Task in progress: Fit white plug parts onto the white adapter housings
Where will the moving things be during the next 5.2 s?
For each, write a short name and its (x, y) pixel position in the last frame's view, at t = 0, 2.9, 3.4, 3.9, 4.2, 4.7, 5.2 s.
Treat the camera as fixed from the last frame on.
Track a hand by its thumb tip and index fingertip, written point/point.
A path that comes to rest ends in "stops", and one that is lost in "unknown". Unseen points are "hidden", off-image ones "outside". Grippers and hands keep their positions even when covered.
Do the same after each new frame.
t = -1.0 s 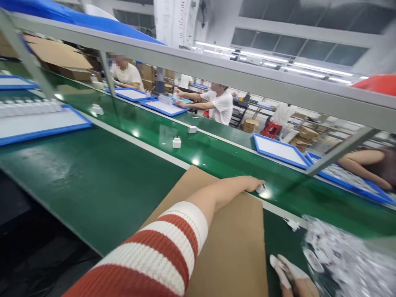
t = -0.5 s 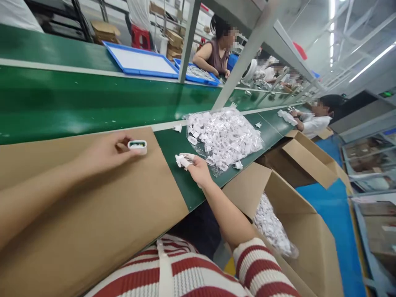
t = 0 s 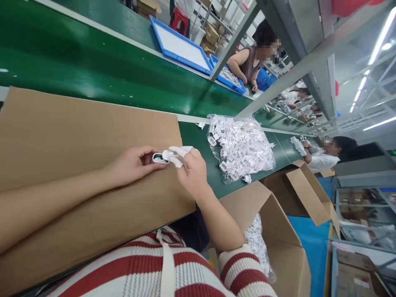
white plug part: (201, 125) (201, 125) (206, 120) (189, 150) (199, 165) (205, 167) (199, 166)
white adapter housing: hidden hidden (285, 114) (285, 114) (285, 114) (285, 114) (225, 104)
left hand: (167, 163)/(164, 158) (196, 128)/(194, 120) (212, 125)/(208, 119) (196, 160)/(191, 154) (204, 174)/(202, 164) (198, 129)/(191, 124) (218, 107)/(217, 98)
right hand: (176, 159)/(168, 150) (222, 169)/(227, 163) (233, 181)/(233, 172) (203, 167)/(203, 158) (198, 172)/(196, 166) (209, 166)/(210, 160) (203, 168)/(202, 161)

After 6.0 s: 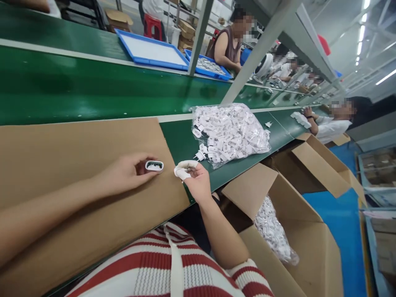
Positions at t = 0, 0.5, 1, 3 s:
white plug part: (180, 172) (152, 166) (146, 167) hidden
white adapter housing: (154, 166) (140, 167) (136, 168) hidden
white plug part: (200, 155) (200, 155) (200, 155) (181, 152)
left hand: (159, 173)/(158, 163) (156, 173)/(157, 167) (154, 173)/(156, 169) (152, 135)/(153, 124)
right hand: (177, 170)/(180, 166) (164, 168)/(160, 161) (162, 170)/(152, 164) (182, 170)/(185, 151)

